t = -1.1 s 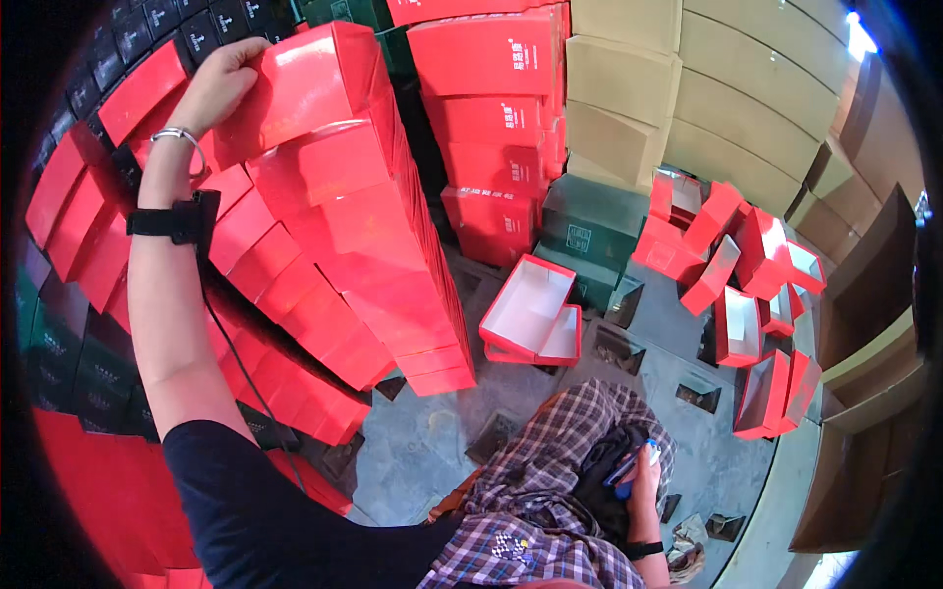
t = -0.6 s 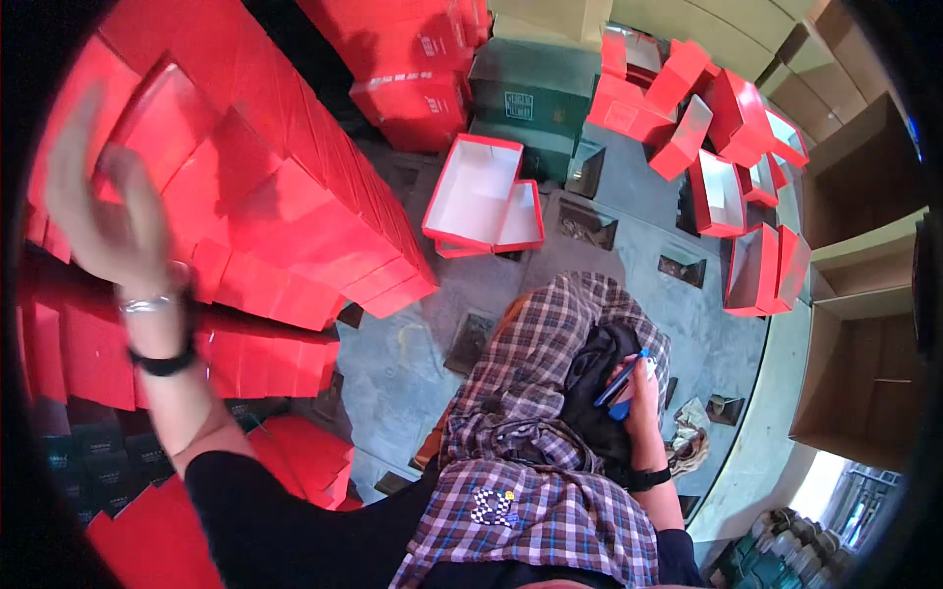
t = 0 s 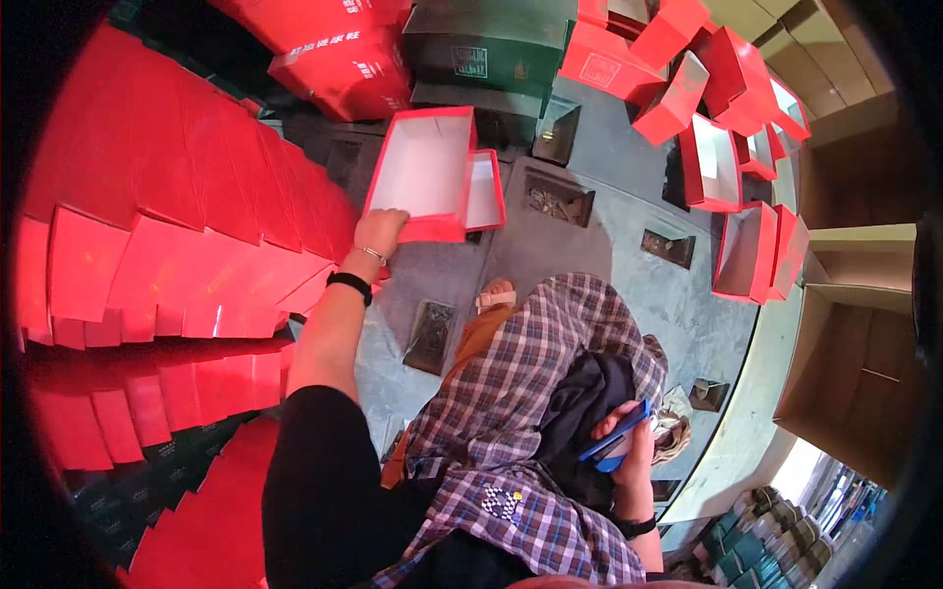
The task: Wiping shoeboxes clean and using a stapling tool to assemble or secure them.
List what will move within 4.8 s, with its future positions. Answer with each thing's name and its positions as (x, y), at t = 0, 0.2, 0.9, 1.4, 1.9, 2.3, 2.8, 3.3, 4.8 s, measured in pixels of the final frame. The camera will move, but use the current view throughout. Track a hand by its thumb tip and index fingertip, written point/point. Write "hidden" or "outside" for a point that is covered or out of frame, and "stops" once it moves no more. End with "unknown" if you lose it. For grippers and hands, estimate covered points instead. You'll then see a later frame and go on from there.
open red shoebox with white interior: (423, 172) (444, 195) (626, 335) (619, 331) (616, 319) (588, 390) (537, 371) (572, 340) (569, 350)
blue stapler: (616, 434) (616, 432) (682, 482) (666, 463) (663, 442) (748, 470) (663, 476) (649, 473) (651, 439)
left hand: (399, 227)/(402, 224) (434, 237)/(438, 213) (601, 448)/(593, 443) (604, 441)/(628, 400) (600, 436)/(619, 411) (451, 415)/(474, 406) (587, 474)/(606, 445) (567, 456)/(580, 442) (581, 462)/(602, 421)
right hand: (649, 421)/(622, 410) (649, 416)/(624, 404) (701, 483)/(703, 443) (668, 465)/(672, 431) (666, 435)/(664, 418) (789, 460)/(772, 433) (711, 459)/(686, 442) (647, 482)/(655, 437) (656, 438)/(649, 415)

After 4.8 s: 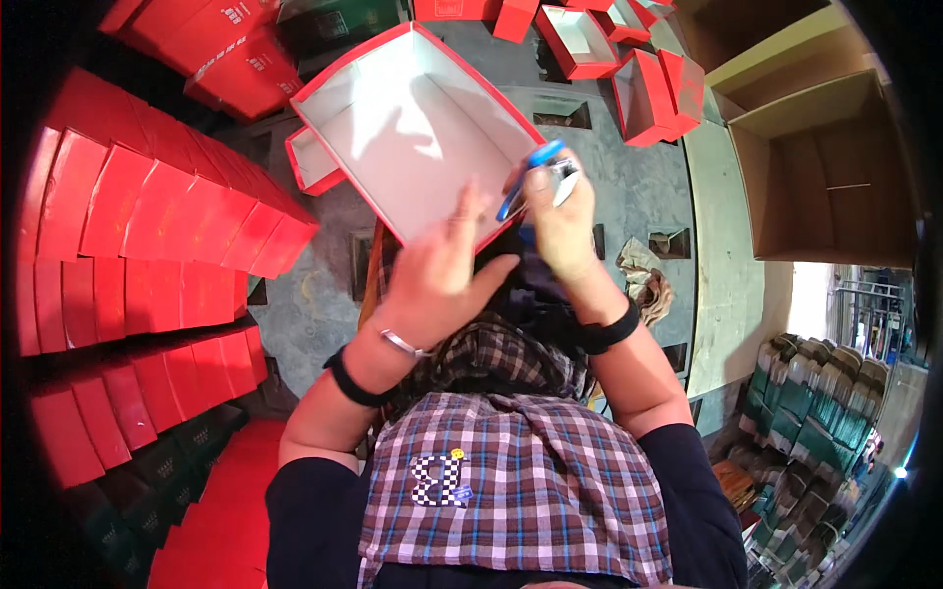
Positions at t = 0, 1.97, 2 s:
open red shoebox with white interior: (417, 140) (420, 164) (421, 169)
blue stapler: (535, 180) (482, 301) (482, 301)
dark wiping cloth: (533, 292) (523, 186) (525, 188)
left hand: (492, 257)/(474, 184) (333, 131)/(295, 74) (337, 138)/(297, 74)
right hand: (534, 172)/(528, 169) (513, 248)/(512, 235) (513, 249)/(512, 237)

